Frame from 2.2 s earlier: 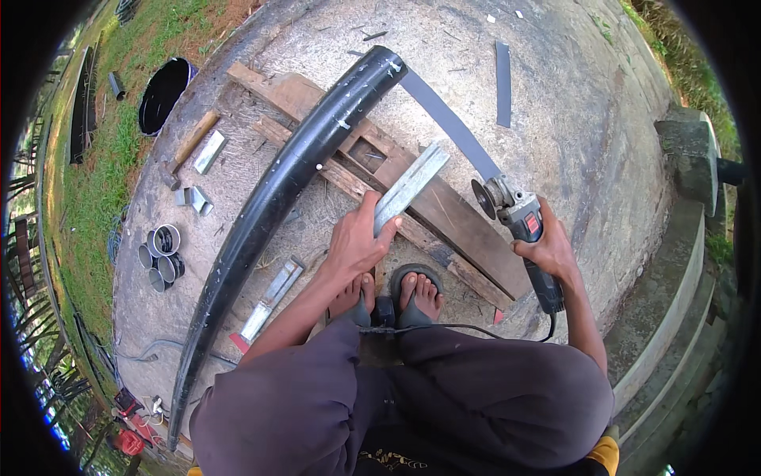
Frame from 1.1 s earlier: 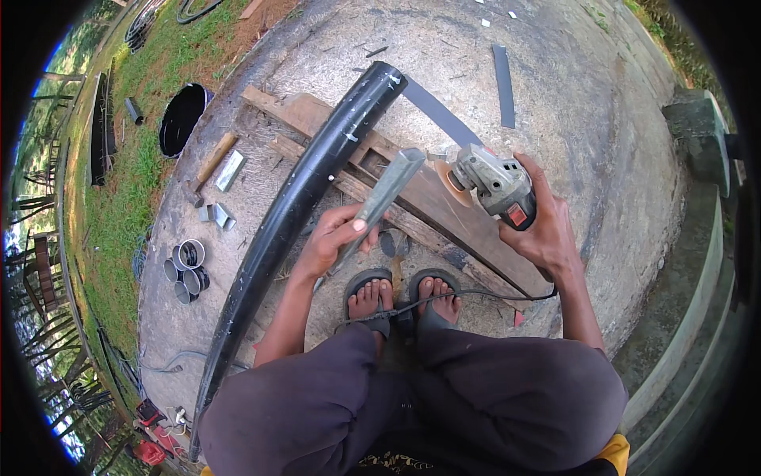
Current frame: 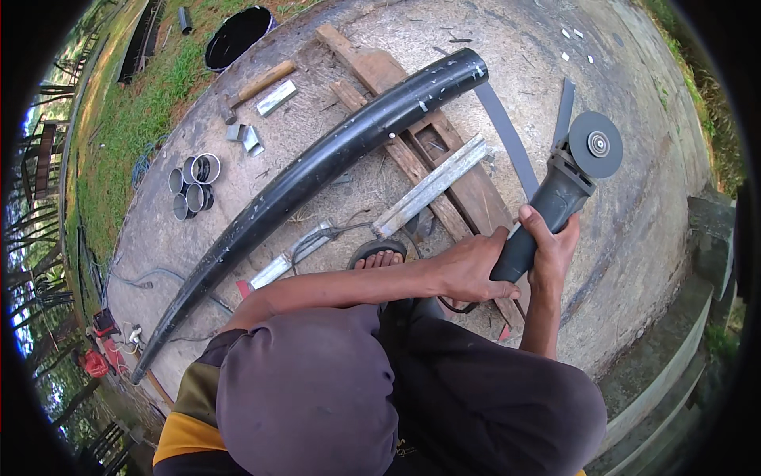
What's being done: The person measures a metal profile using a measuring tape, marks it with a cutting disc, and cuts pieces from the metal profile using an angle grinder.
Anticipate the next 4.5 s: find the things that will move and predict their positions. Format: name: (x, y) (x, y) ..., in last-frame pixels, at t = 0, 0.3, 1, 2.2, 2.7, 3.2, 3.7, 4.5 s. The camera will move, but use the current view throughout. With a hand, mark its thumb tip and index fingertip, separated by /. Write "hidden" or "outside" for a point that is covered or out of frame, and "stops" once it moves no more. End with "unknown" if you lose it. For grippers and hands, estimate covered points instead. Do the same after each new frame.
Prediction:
angle grinder: (554, 202) (587, 229) (585, 253) stops
long rectangular metal profile: (430, 187) (430, 187) (430, 187) (430, 187) (430, 187) (428, 187) (449, 199) (483, 214)
small metal profile offcut: (341, 180) (341, 180) (342, 180) (455, 223) (419, 177) (396, 176) (374, 183) (422, 174)
left hand: (510, 290)/(501, 246) (410, 208)/(412, 180) (348, 211)/(348, 178) (452, 214)/(455, 179) (435, 185)/(415, 160) (413, 179)/(397, 156) (392, 184)/(381, 176) (442, 177)/(426, 172)
right hand: (524, 207)/(550, 191) (575, 230)/(588, 223) (580, 245)/(591, 250) (438, 242)/(457, 195) (436, 226)/(449, 182) (435, 203)/(424, 175) (459, 203)/(438, 192) (488, 247)/(491, 215)

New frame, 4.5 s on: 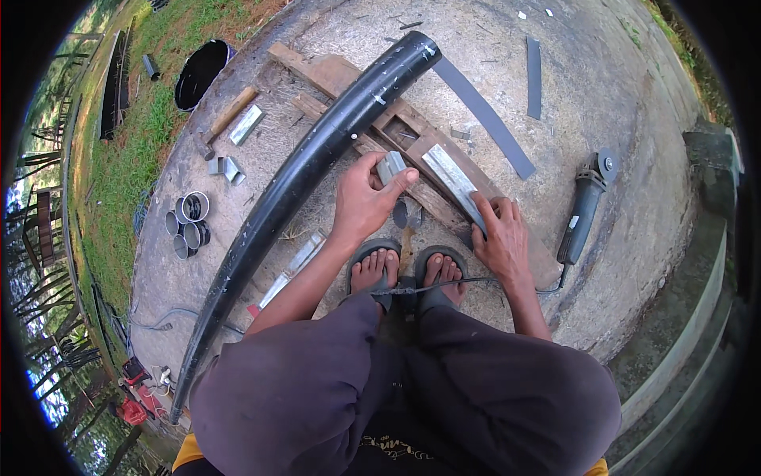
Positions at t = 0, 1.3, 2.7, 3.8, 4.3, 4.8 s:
long rectangular metal profile: (464, 194) (476, 204) (488, 193) (482, 192) stops
small metal profile offcut: (391, 168) (433, 153) (437, 182) stops
left hand: (410, 166)/(397, 165) (429, 157)/(421, 123) (422, 200)/(420, 162) (391, 238)/(386, 214) (390, 243)/(389, 230) (393, 294)/(418, 283)
right hand: (480, 226)/(475, 193) (430, 184)/(458, 149) (454, 205)/(458, 169) (410, 313)/(396, 281) (410, 306)/(400, 290) (433, 261)/(438, 256)

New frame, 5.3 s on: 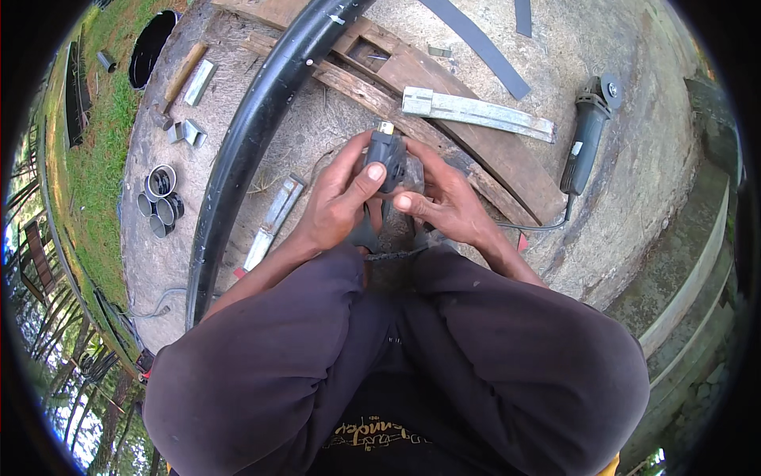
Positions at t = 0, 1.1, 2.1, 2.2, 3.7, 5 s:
small metal profile offcut: (417, 101) (417, 101) (417, 103) (416, 102) (385, 122) (369, 124)
black tape measure with yellow blade: (385, 159) (441, 168) (486, 130) (484, 129) (442, 164) (435, 166)
left hand: (379, 166)/(386, 140) (416, 168)/(415, 142) (415, 120)/(415, 85) (414, 120)/(415, 85) (377, 121)/(374, 87) (372, 130)/(365, 93)
right hand: (396, 192)/(405, 150) (426, 174)/(420, 127) (473, 134)/(467, 102) (472, 133)/(465, 101) (424, 169)/(432, 139) (404, 184)/(422, 134)

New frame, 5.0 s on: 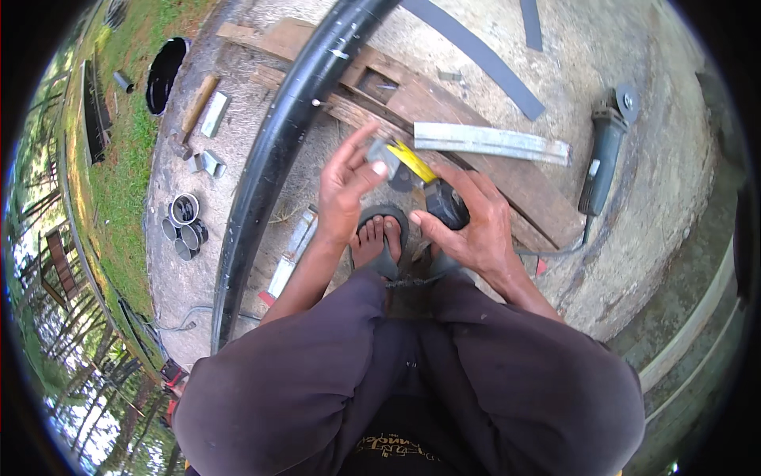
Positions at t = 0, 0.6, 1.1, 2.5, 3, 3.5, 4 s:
long rectangular metal profile: (492, 142) (492, 142) (492, 142) (406, 195) (401, 128) (395, 132) (388, 138)
small metal profile offcut: (382, 157) (353, 177) (343, 174) stops
black tape measure with yellow blade: (446, 203) (430, 211) (410, 206) (414, 225) (414, 225) (412, 211) (399, 204)
left hand: (382, 168)/(375, 126) (363, 177)/(344, 142) (224, 112)/(207, 96) (364, 159)/(422, 153) (400, 167)/(380, 164) (391, 166)/(369, 140) (408, 198)/(381, 139)
right hand: (416, 220)/(433, 169) (420, 224)/(418, 181) (419, 224)/(410, 191) (414, 214)/(447, 159) (473, 129)/(477, 117) (421, 215)/(404, 187) (397, 227)/(411, 166)

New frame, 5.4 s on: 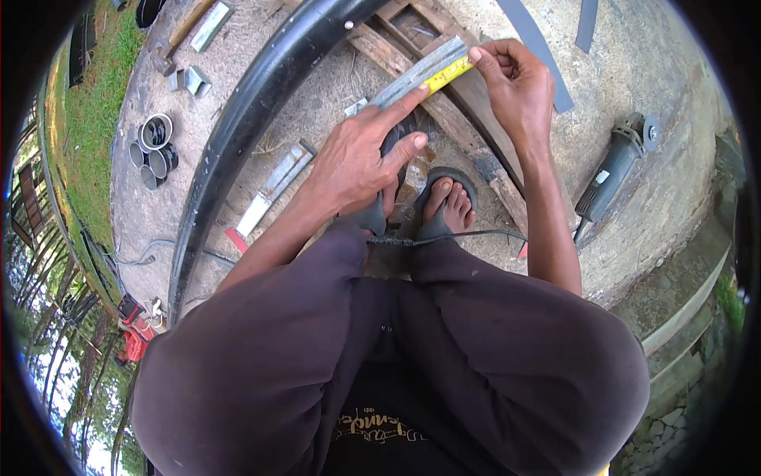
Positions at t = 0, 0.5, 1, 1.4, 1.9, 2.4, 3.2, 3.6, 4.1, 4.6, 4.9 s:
black tape measure with yellow blade: (397, 138) (391, 141) (381, 136) (383, 130) stops
small worn cutting disc: hidden hidden hidden hidden hidden (449, 189) (449, 89) (437, 66) stops
left hand: (422, 141)/(420, 92) (422, 134)/(422, 96) (415, 130)/(418, 94) (407, 123)/(415, 92) (405, 120)/(416, 89) (411, 125)/(423, 93) stops
right hand: (469, 50)/(479, 49) (492, 78)/(502, 74) (430, 172)/(429, 162) (421, 159)/(418, 129) (416, 153)/(417, 136) (461, 194)/(463, 179) (456, 101)/(471, 105) (450, 93)/(451, 81) stops

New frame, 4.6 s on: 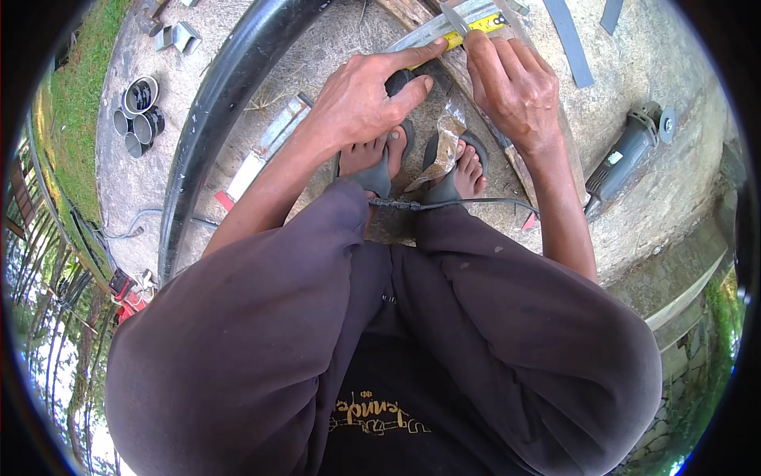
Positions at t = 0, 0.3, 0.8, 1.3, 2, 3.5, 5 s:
long rectangular metal profile: (421, 38) (420, 38) (421, 38) (424, 38) (409, 55) (437, 28) (423, 35)
black tape measure with yellow blade: (401, 83) (401, 84) (402, 85) (416, 79) (442, 134) (425, 128) (425, 128)
small worn cutting disc: (455, 20) (454, 21) (456, 21) (466, 13) (469, 13) (479, 53) (455, 118)
left hand: (428, 86)/(436, 50) (426, 85)/(432, 52) (425, 86)/(435, 51) (438, 82)/(438, 51) (460, 134)/(476, 98) (430, 61)/(465, 37) (421, 72)/(421, 15)
right hand: (472, 50)/(471, 39) (472, 52)/(470, 39) (474, 52)/(469, 39) (479, 36)/(482, 24) (484, 33)/(491, 25) (491, 68)/(502, 60) (469, 128)/(479, 126)

